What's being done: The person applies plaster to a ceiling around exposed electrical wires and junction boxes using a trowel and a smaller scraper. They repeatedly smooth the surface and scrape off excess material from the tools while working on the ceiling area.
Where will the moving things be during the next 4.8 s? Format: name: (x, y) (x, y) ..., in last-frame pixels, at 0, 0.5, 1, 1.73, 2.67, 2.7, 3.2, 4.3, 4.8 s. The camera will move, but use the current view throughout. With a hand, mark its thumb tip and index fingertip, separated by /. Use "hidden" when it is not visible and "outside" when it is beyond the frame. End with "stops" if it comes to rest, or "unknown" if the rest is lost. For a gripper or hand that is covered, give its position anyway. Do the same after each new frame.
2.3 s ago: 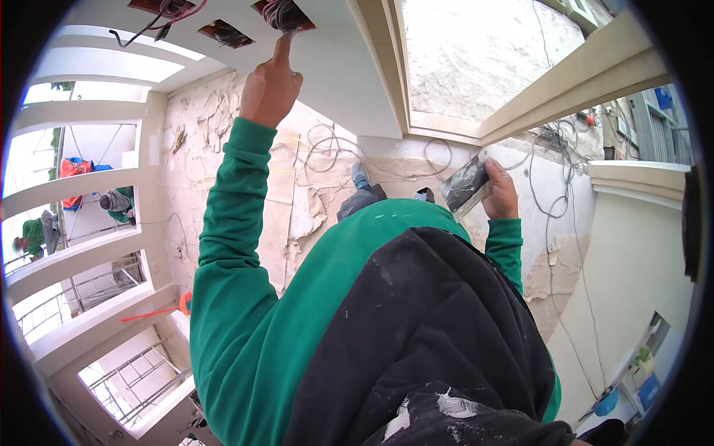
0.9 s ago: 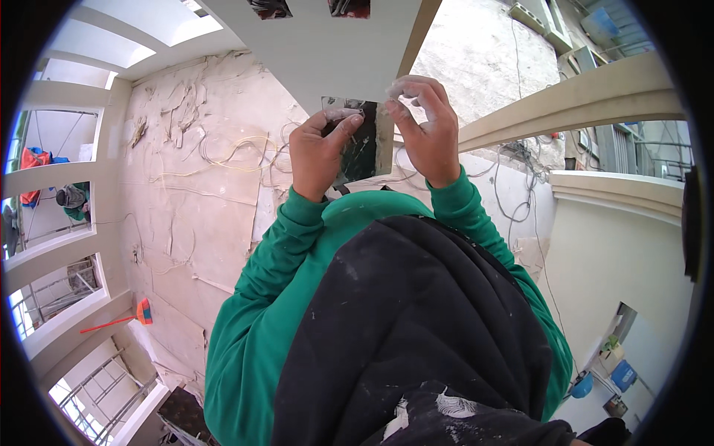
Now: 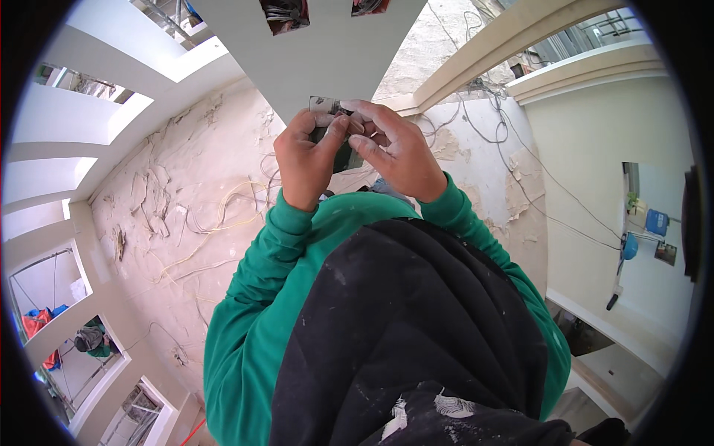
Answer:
wide rectangular metal putty blade: (338, 136) (339, 127) (326, 138) (325, 141) (323, 145) stops
small narrow metal scraper: (348, 119) (401, 24) (391, 24) (405, 23) (401, 24) (399, 23) (396, 17) (413, 18) (413, 18)
left hand: (342, 121)/(339, 122) (326, 113)/(332, 112) (314, 123)/(319, 122) (313, 125)/(317, 125) (306, 129)/(313, 129) stops
right hand: (358, 137)/(351, 111) (398, 28)/(399, 14) (389, 23)/(387, 9) (398, 21)/(399, 9) (395, 22)/(397, 8) (395, 23)/(397, 7) (390, 16)/(392, 5) (401, 15)/(404, 6) (408, 15)/(410, 7)

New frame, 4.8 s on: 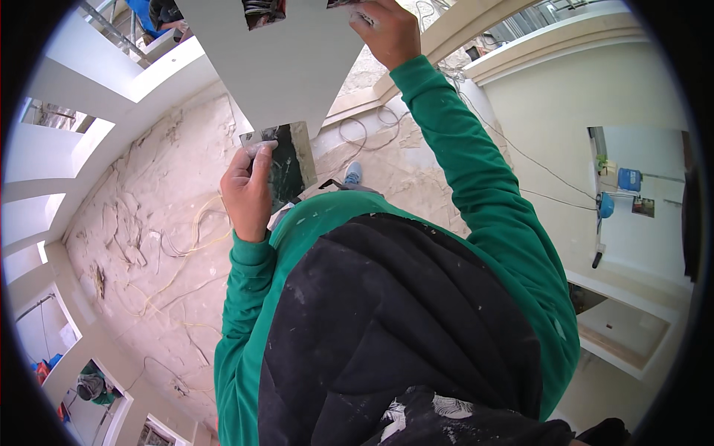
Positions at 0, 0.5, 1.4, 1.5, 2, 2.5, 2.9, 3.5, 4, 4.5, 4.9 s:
wide rectangular metal putty blade: (283, 162) (284, 160) (280, 167) (280, 165) (280, 164) (297, 147) (343, 139) (411, 73) (401, 84) (438, 111) hidden
small narrow metal scraper: (364, 17) (360, 21) (331, 21) (336, 16) (336, 19) (366, 39) (349, 68) (365, 35) (341, 10) (354, 6) (346, 7)
left hand: (264, 148)/(271, 146) (264, 147)/(272, 145) (261, 150)/(268, 148) (262, 148)/(269, 146) (263, 150)/(268, 147) (290, 136)/(290, 132) (337, 83)/(329, 76) (379, 35)/(370, 33) (352, 13)/(347, 23) (363, 10)/(340, 1) (361, 13)/(340, 2)
right hand: (358, 14)/(359, 6) (353, 19)/(354, 3) (327, 22)/(327, 9) (327, 21)/(327, 7) (326, 23)/(325, 10) (362, 40)/(354, 40) (361, 60)/(349, 61) (438, 88)/(394, 51) (412, 79)/(401, 76) (441, 106)/(439, 104) (436, 119)/(435, 116)

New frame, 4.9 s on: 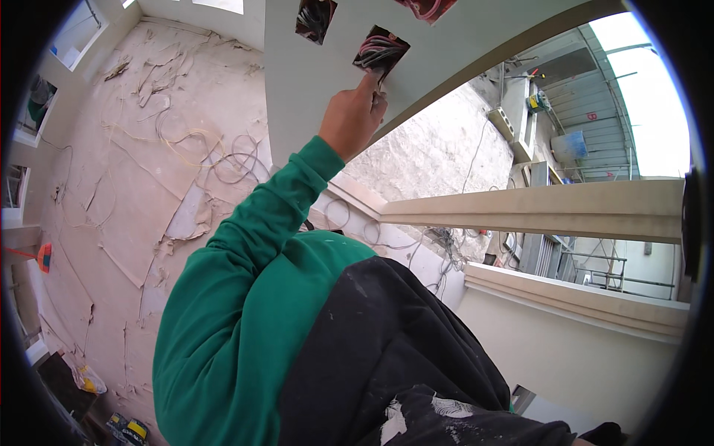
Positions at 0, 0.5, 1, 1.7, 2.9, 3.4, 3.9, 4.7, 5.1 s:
wide rectangular metal putty blade: hidden hidden hidden hidden (369, 278) (365, 267) (363, 273) (362, 267) (367, 262)
small narrow metal scraper: (378, 87) hidden hidden (410, 70) (375, 56) (379, 58) (387, 54) (389, 54) (376, 68)
left hand: (383, 101)/(379, 80) (382, 99)/(381, 77) (386, 97)/(383, 84) (407, 79)/(406, 62) (388, 63)/(388, 59) (390, 64)/(390, 56) (386, 58)/(392, 49) (389, 59)/(394, 51) (370, 76)/(379, 68)
right hand: (392, 266)/(396, 264) (389, 267)/(391, 265) (386, 267)/(388, 265) (384, 275)/(386, 273) (369, 277)/(368, 275) (368, 265)/(367, 264) (365, 270)/(364, 270) (364, 265)/(363, 265) (373, 259)/(373, 262)

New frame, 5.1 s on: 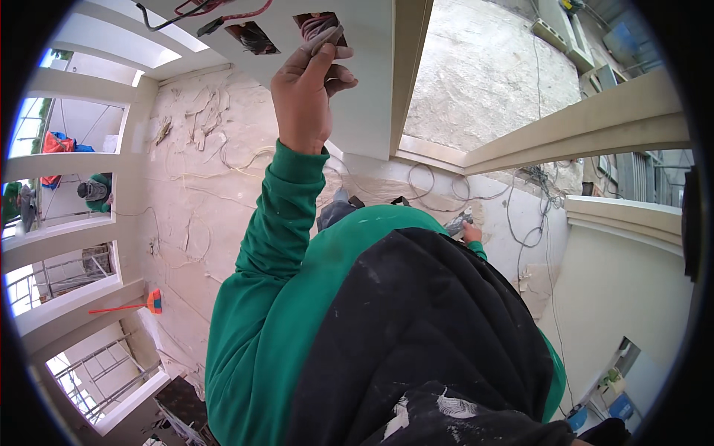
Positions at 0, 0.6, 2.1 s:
wide rectangular metal putty blade: (457, 222) (403, 111) (318, 70)
small narrow metal scraper: (330, 40) (353, 96) hidden
left hand: (327, 51)/(336, 38) (349, 93)/(363, 105) (325, 47)/(348, 59)
right hand: (462, 217)/(463, 220) (406, 136)/(414, 121) (300, 82)/(343, 42)

